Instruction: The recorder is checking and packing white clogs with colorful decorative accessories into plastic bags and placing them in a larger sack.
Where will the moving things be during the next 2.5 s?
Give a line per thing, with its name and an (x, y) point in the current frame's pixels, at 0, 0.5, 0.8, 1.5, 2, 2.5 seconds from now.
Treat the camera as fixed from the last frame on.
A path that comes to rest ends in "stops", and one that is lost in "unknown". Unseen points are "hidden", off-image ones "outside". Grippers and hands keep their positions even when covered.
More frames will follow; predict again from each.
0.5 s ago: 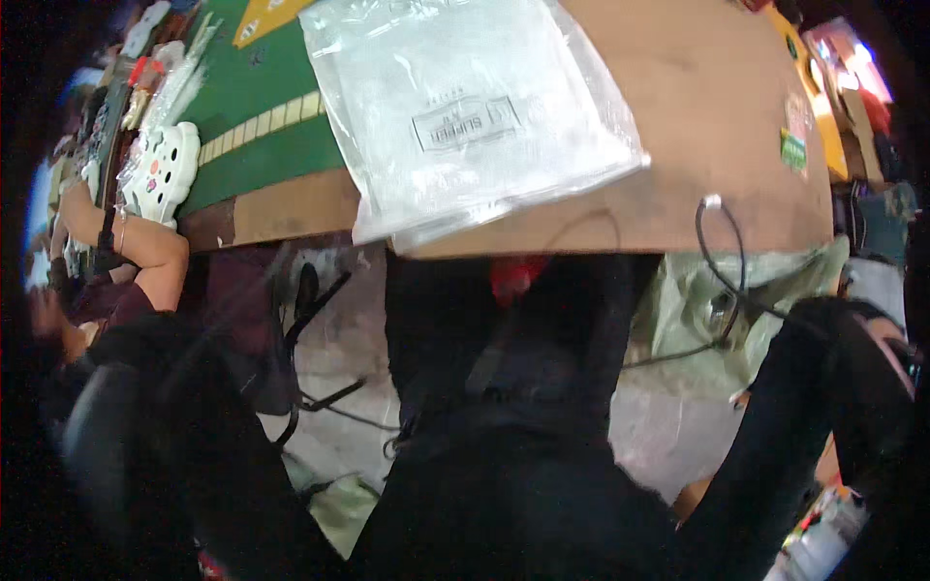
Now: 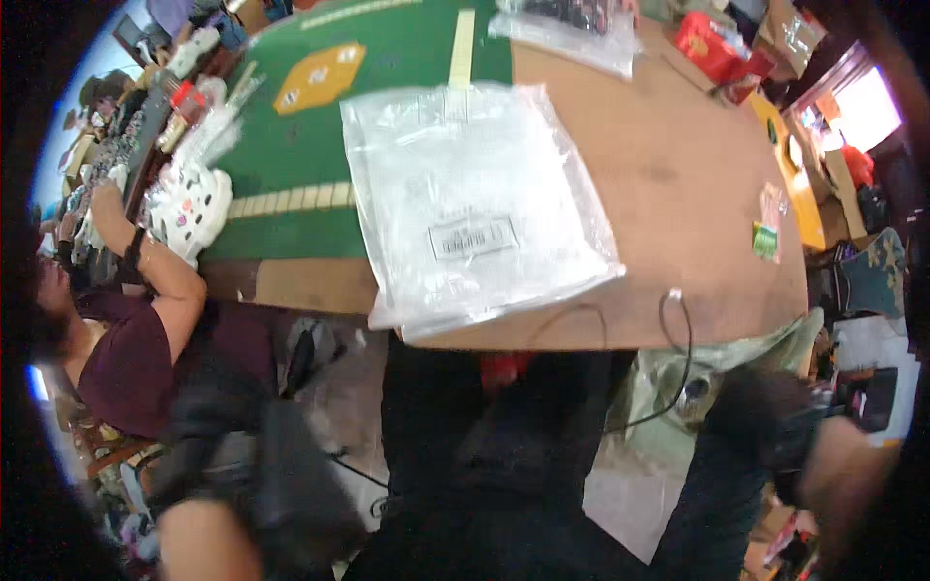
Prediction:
stack of clear printed plastic bags: (468, 200) (468, 200) (468, 200) (498, 192) (500, 188) (508, 188)

